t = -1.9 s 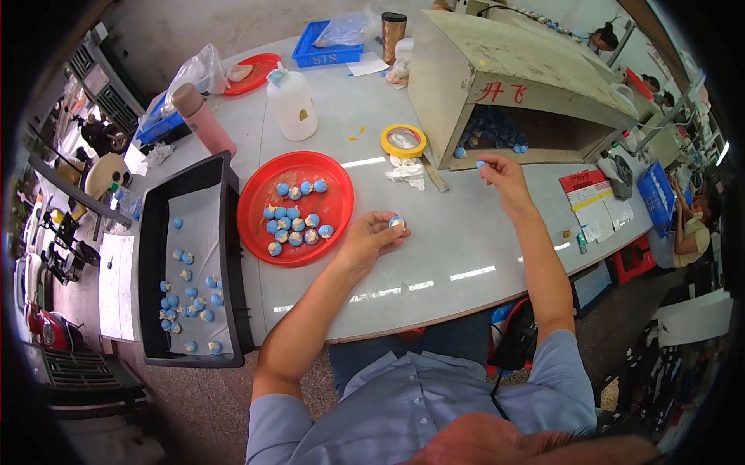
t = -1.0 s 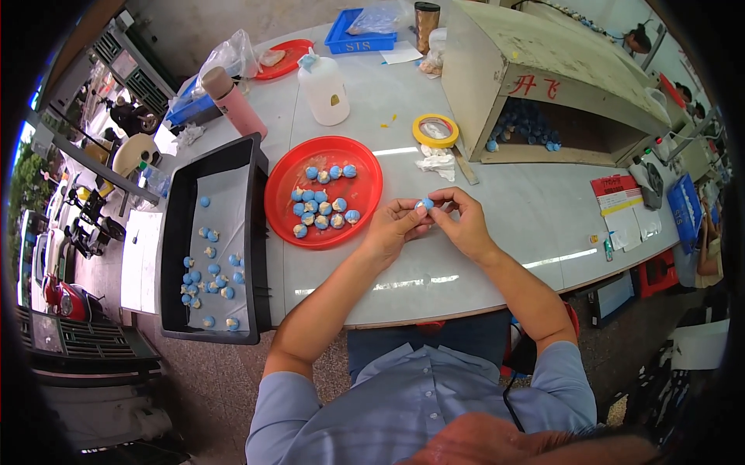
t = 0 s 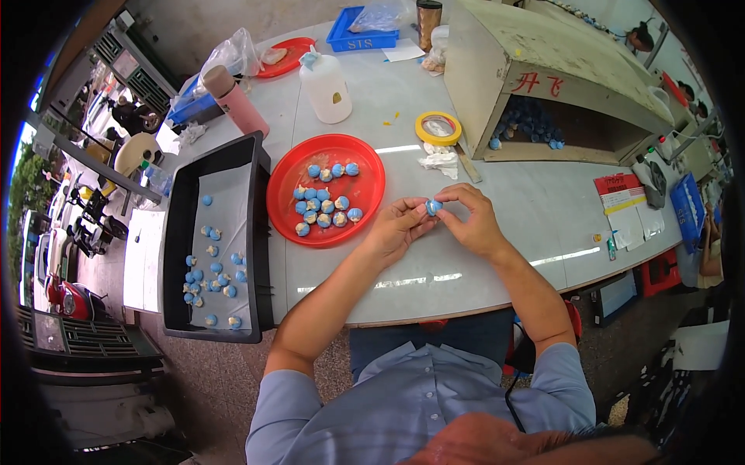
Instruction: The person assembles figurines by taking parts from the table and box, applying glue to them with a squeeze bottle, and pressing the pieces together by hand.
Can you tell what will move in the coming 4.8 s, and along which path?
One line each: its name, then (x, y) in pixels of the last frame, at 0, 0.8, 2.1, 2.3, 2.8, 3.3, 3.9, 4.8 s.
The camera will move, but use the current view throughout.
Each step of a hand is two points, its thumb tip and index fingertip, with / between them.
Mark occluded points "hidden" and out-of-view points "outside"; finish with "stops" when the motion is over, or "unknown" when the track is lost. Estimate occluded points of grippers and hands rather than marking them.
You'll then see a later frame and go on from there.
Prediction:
blue and cream figurine head: (432, 208) (432, 212) (431, 223) (432, 223) (432, 220) (434, 222) (432, 223) (428, 216)
left hand: (424, 205)/(427, 202) (425, 209)/(427, 203) (427, 210)/(426, 218) (427, 211)/(426, 218) (426, 208)/(430, 215) (426, 208)/(431, 218) (428, 210)/(431, 219) (421, 206)/(429, 212)
right hand: (444, 212)/(444, 200) (445, 216)/(441, 204) (434, 206)/(441, 222) (435, 205)/(442, 222) (437, 201)/(443, 219) (436, 200)/(443, 218) (434, 204)/(443, 220) (433, 200)/(438, 213)

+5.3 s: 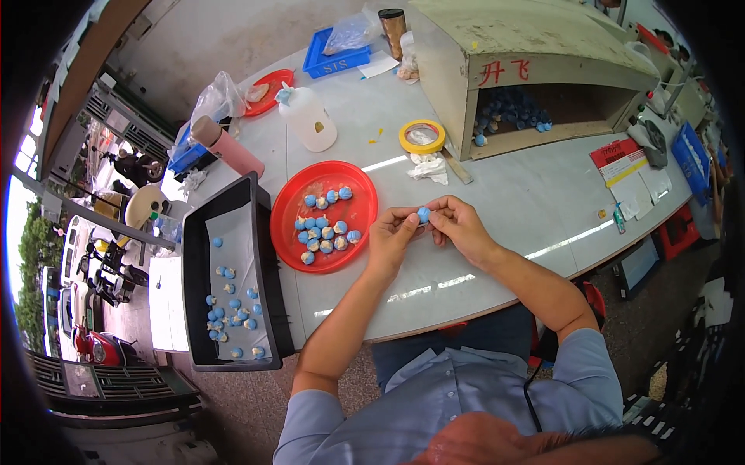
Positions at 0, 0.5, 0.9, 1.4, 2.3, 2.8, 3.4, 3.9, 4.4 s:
blue and cream figurine head: (424, 215) (425, 225) (425, 225) (424, 224) (423, 221) (424, 222) (421, 219) (332, 196) (317, 205)
small blue figurine cap piece: (424, 213) (425, 223) (425, 223) (424, 222) (423, 219) (424, 219) (421, 217) (332, 195) (317, 205)
left hand: (416, 214)/(417, 209) (423, 226)/(420, 220) (424, 226)/(421, 220) (422, 226)/(420, 220) (423, 223)/(420, 217) (422, 222)/(419, 216) (419, 219)/(417, 214) (363, 204)/(348, 189) (326, 213)/(310, 196)
right hand: (433, 213)/(430, 211) (433, 223)/(427, 220) (433, 224)/(427, 221) (433, 224)/(427, 221) (433, 222)/(429, 218) (433, 222)/(429, 217) (432, 217)/(427, 212) (446, 200)/(441, 186) (501, 143)/(503, 132)

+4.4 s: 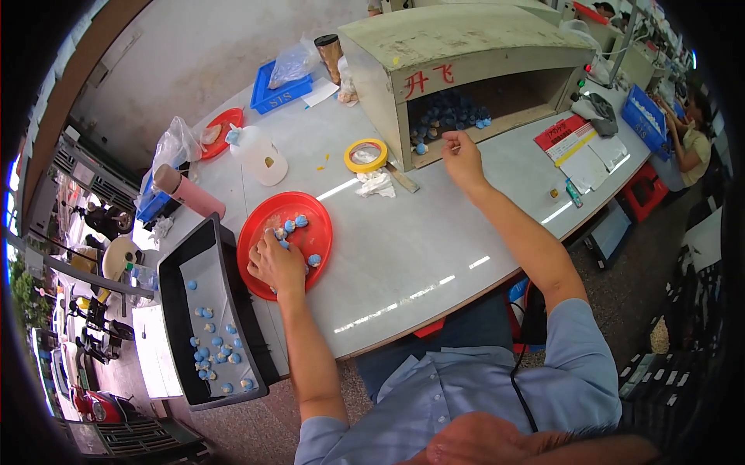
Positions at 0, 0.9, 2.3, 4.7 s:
blue and cream figurine head: (276, 237) (257, 254) stops
small blue figurine cap piece: (276, 237) (257, 255) stops
blue and cream figurine head: hidden (378, 233) (396, 255) (394, 257)
small glue squeeze bottle with blue tip: (554, 192) (554, 192) (431, 252) (422, 266)
left hand: (287, 243)/(270, 229) (389, 242)/(372, 220) (398, 257)/(400, 247) (396, 256)/(396, 251)
right hand: (443, 148)/(444, 136) (385, 222)/(381, 223) (423, 258)/(422, 239) (419, 266)/(420, 256)

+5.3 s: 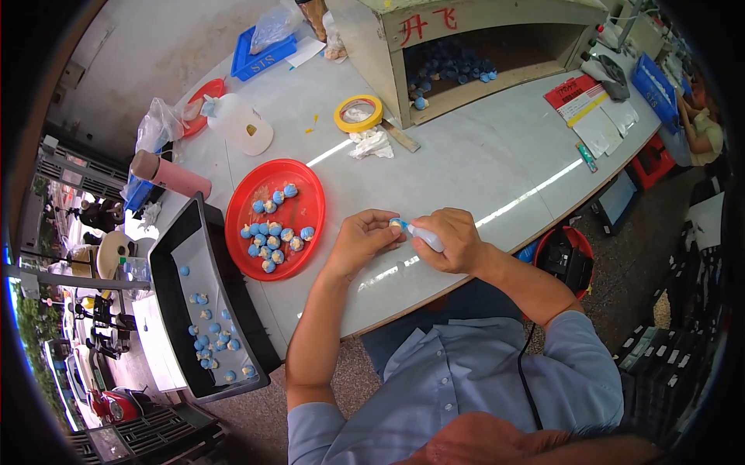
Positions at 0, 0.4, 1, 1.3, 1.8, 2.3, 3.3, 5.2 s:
blue and cream figurine head: (396, 226) (396, 226) (389, 219) (389, 216) (393, 222) (395, 223) (389, 216) (346, 207)
small glue squeeze bottle with blue tip: (426, 237) (427, 237) (475, 210) (499, 189) (435, 229) (436, 229) (551, 156) (554, 157)
left hand: (399, 226)/(400, 218) (398, 225)/(399, 219) (387, 218)/(388, 213) (389, 221)/(386, 209) (398, 232)/(392, 211) (401, 232)/(394, 212) (389, 217)/(389, 208) (346, 208)/(351, 204)
right hand: (419, 236)/(421, 223) (420, 236)/(422, 223) (470, 213)/(470, 194) (494, 195)/(493, 175) (425, 235)/(425, 219) (425, 233)/(427, 221) (539, 159)/(546, 145) (365, 210)/(360, 194)

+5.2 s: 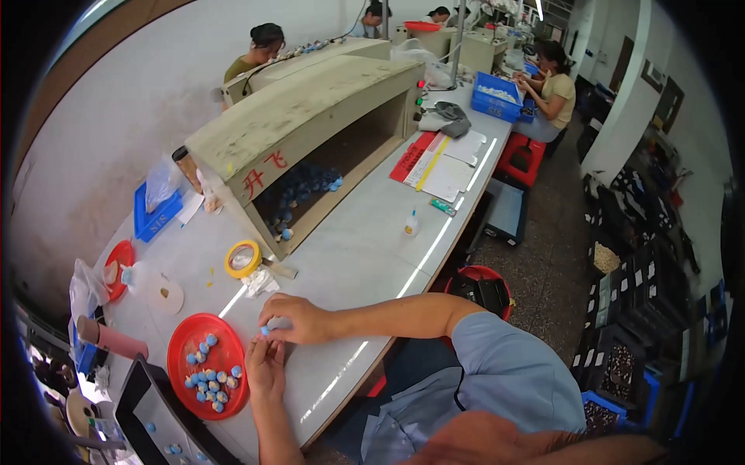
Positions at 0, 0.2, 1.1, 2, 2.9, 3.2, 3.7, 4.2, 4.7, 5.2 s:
blue and cream figurine head: (264, 335) (271, 327) (278, 325) (287, 319) (292, 321) (294, 319) (294, 319) (292, 328) stops
small blue figurine cap piece: (265, 330) (281, 319) (280, 323) (286, 316) (294, 318) (295, 317) (293, 317) (290, 325) (294, 326) (296, 326)
left hand: (264, 335)/(267, 331) (267, 329)/(274, 324) (272, 327)/(278, 321) (277, 324)/(283, 319) (286, 322)/(290, 315) (289, 322)/(291, 315) (288, 322)/(292, 315) (278, 322)/(291, 325) (284, 322)/(293, 330) (286, 323)/(294, 328)
right hand: (277, 333)/(268, 321) (281, 333)/(273, 320) (287, 325)/(281, 315) (293, 323)/(286, 311) (299, 319)/(290, 315) (303, 317)/(291, 313) (298, 323)/(289, 315) (282, 320)/(294, 322) (286, 315)/(299, 325) (286, 315)/(298, 324)

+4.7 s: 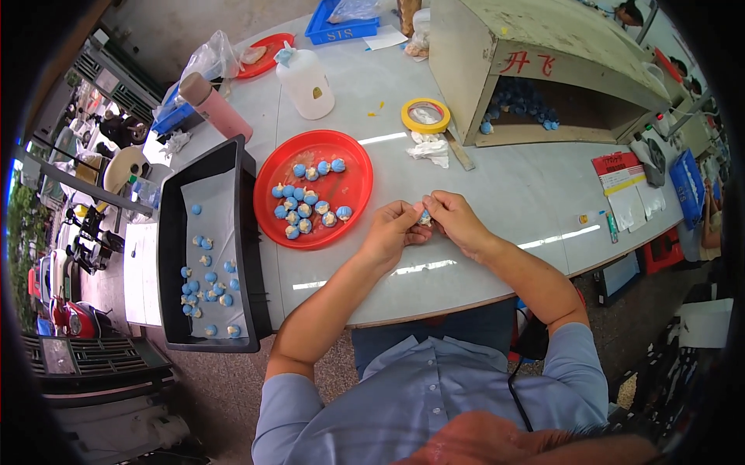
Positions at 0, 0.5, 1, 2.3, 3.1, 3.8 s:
blue and cream figurine head: (425, 216) (426, 218) (425, 218) (423, 213) (415, 200) (419, 201)
small blue figurine cap piece: (425, 213) (427, 214) (426, 215) (424, 208) (415, 197) (419, 198)
left hand: (419, 202)/(420, 215) (421, 204)/(423, 214) (418, 204)/(421, 214) (412, 197)/(424, 210) (405, 191)/(412, 197) (416, 204)/(413, 195)
right hand: (426, 197)/(431, 216) (428, 198)/(433, 215) (425, 197)/(430, 216) (431, 189)/(439, 208) (429, 189)/(431, 201) (431, 201)/(425, 196)

